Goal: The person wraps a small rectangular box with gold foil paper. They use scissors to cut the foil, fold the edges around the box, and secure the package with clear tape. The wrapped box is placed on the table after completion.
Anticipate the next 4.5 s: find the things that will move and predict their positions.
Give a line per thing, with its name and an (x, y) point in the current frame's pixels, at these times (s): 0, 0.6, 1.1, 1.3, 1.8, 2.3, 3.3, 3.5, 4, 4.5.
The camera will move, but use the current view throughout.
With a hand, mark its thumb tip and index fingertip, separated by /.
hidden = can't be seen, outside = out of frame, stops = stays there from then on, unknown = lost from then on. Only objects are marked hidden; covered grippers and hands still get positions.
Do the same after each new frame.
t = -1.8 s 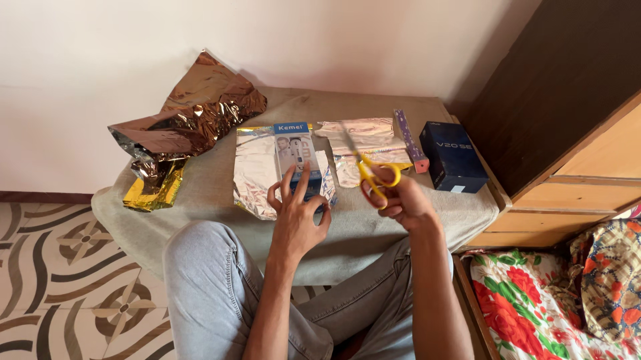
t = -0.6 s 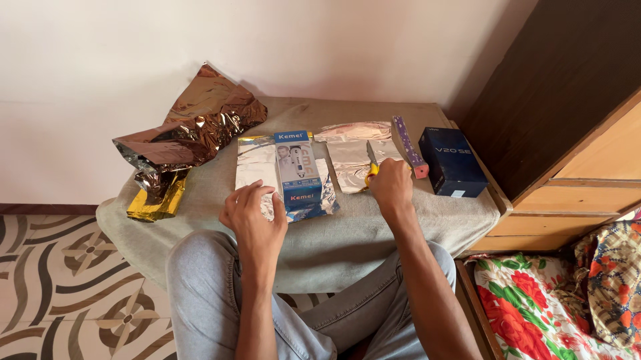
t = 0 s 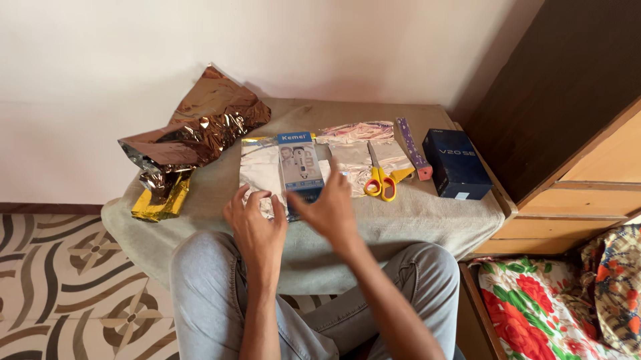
blue Kemei trimmer box: (301, 168) (314, 168) (335, 148) (323, 149) (287, 171) (291, 174) (295, 175) stops
gold and silver foil wrapping sheet: (269, 176) (278, 181) (291, 177) (285, 179) (284, 184) (288, 184) (292, 181) (292, 181) (284, 183) (282, 183)
left hand: (275, 200)/(267, 194) (257, 210)/(256, 193) (260, 193)/(264, 180) (279, 196)/(272, 190) (259, 199)/(263, 203) (247, 193)/(237, 185) (260, 189)/(262, 173) (262, 188)/(261, 171) (268, 192)/(259, 174) (272, 190)/(256, 169)
right hand: (288, 196)/(339, 157) (308, 202)/(338, 169) (328, 180)/(367, 157) (316, 183)/(351, 158) (278, 205)/(314, 172) (279, 210)/(320, 171) (285, 211)/(317, 179) (287, 210)/(314, 181) (292, 172)/(284, 146) (287, 176)/(279, 154)

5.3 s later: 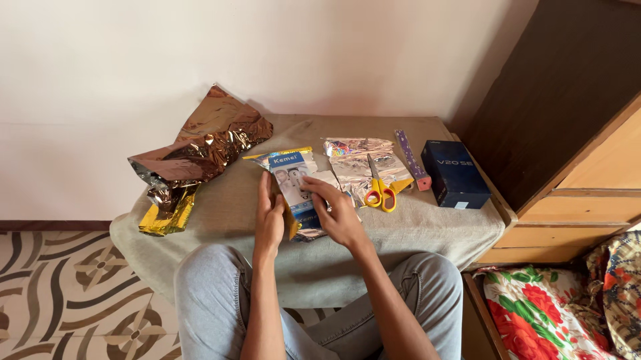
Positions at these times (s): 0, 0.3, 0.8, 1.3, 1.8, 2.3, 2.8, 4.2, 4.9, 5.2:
blue Kemei trimmer box: (296, 189) (297, 187) (293, 187) (300, 178) (293, 182) (290, 178) (290, 178) (288, 174) (293, 191) (289, 191)
left hand: (280, 195)/(268, 169) (273, 186)/(254, 175) (267, 209)/(252, 188) (285, 209)/(246, 189) (292, 239)/(278, 231) (279, 207)/(269, 205) (271, 196)/(262, 192) (248, 166)/(241, 164) (278, 171)/(277, 163) (283, 188)/(284, 173)
right hand: (315, 197)/(305, 186) (296, 213)/(303, 188) (304, 221)/(321, 177) (339, 197)/(321, 156) (335, 192)/(307, 154) (337, 218)/(317, 176) (341, 172)/(337, 167) (320, 170)/(325, 167) (299, 199)/(311, 184) (307, 194)/(310, 186)

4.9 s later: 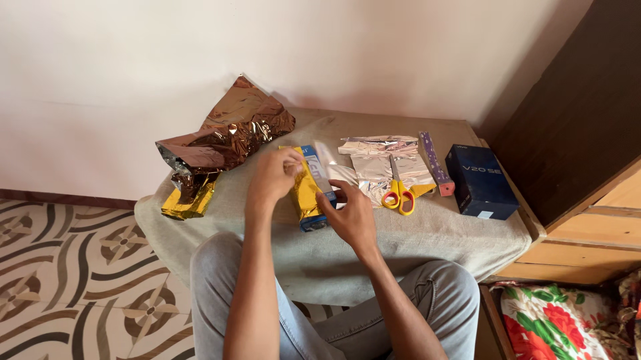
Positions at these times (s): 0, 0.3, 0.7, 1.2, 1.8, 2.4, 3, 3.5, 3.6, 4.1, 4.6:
left hand: (300, 166)/(300, 157) (303, 183)/(306, 168) (303, 181)/(307, 165) (302, 182)/(305, 165) (302, 183)/(302, 163) (299, 189)/(307, 135) (303, 187)/(312, 155) (301, 189)/(309, 142) (304, 186)/(307, 143) (301, 184)/(306, 152) (298, 185)/(309, 158)
right hand: (319, 195)/(332, 181) (327, 191)/(331, 184) (355, 197)/(367, 197) (344, 210)/(362, 192) (344, 192)/(353, 169) (332, 179)/(337, 164) (312, 202)/(319, 169) (326, 196)/(330, 167) (326, 196)/(325, 170) (342, 189)/(337, 176) (355, 192)/(362, 175)

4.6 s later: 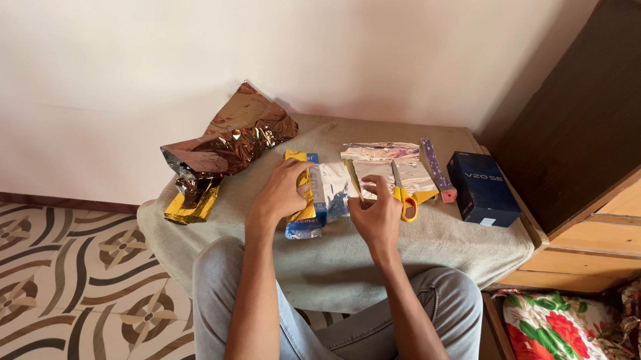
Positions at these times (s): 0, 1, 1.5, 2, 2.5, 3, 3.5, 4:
gold and silver foil wrapping sheet: (320, 188) (325, 190) (319, 188) (305, 188) (304, 186) (303, 190) (301, 191) (298, 195)
left hand: (300, 192)/(312, 165) (302, 192)/(313, 167) (304, 193)/(299, 159) (304, 192)/(299, 157) (309, 190)/(299, 162) (290, 166)/(282, 148) (293, 163)/(305, 154) (318, 171)/(308, 171)
right hand: (358, 198)/(364, 182) (362, 190)/(362, 185) (358, 178)/(357, 171) (319, 176)/(323, 160) (318, 177)/(320, 165) (317, 186)/(313, 181) (308, 192)/(304, 182) (309, 192)/(306, 189)

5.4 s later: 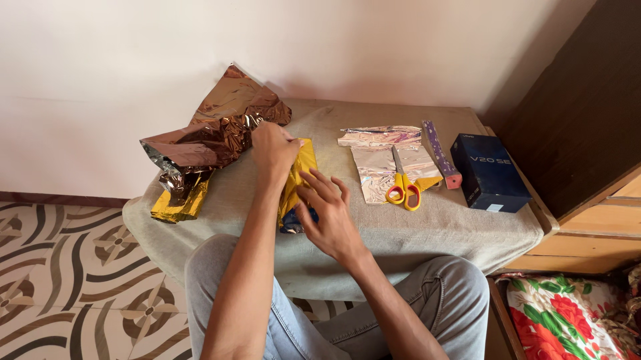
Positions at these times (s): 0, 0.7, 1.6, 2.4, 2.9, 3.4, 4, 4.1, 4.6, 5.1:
left hand: (303, 140)/(294, 140) (289, 139)/(283, 137) (286, 126)/(275, 137) (304, 164)/(290, 162) (307, 145)/(290, 152) (307, 144)/(295, 146) (311, 138)/(293, 160) (312, 140)/(289, 165) (305, 140)/(285, 142) (304, 136)/(295, 134)
right hand: (299, 206)/(299, 189) (297, 222)/(295, 197) (294, 217)/(292, 195) (298, 205)/(301, 195) (297, 208)/(300, 200) (296, 214)/(300, 206) stops

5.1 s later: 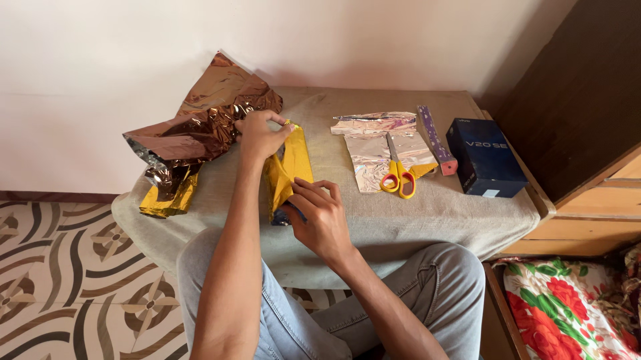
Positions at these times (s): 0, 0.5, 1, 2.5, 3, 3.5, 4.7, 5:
left hand: (293, 128)/(285, 126) (290, 131)/(278, 133) (290, 134)/(239, 101) (284, 131)/(264, 116) (284, 121)/(286, 117) (273, 123)/(280, 128) (272, 182)/(278, 173) (268, 179)/(283, 167)
right hand: (286, 209)/(288, 198) (286, 209)/(287, 194) (289, 209)/(286, 193) (285, 209)/(288, 199) (287, 209)/(290, 200) (288, 211)/(291, 192) (292, 211)/(292, 188) (293, 207)/(293, 186)

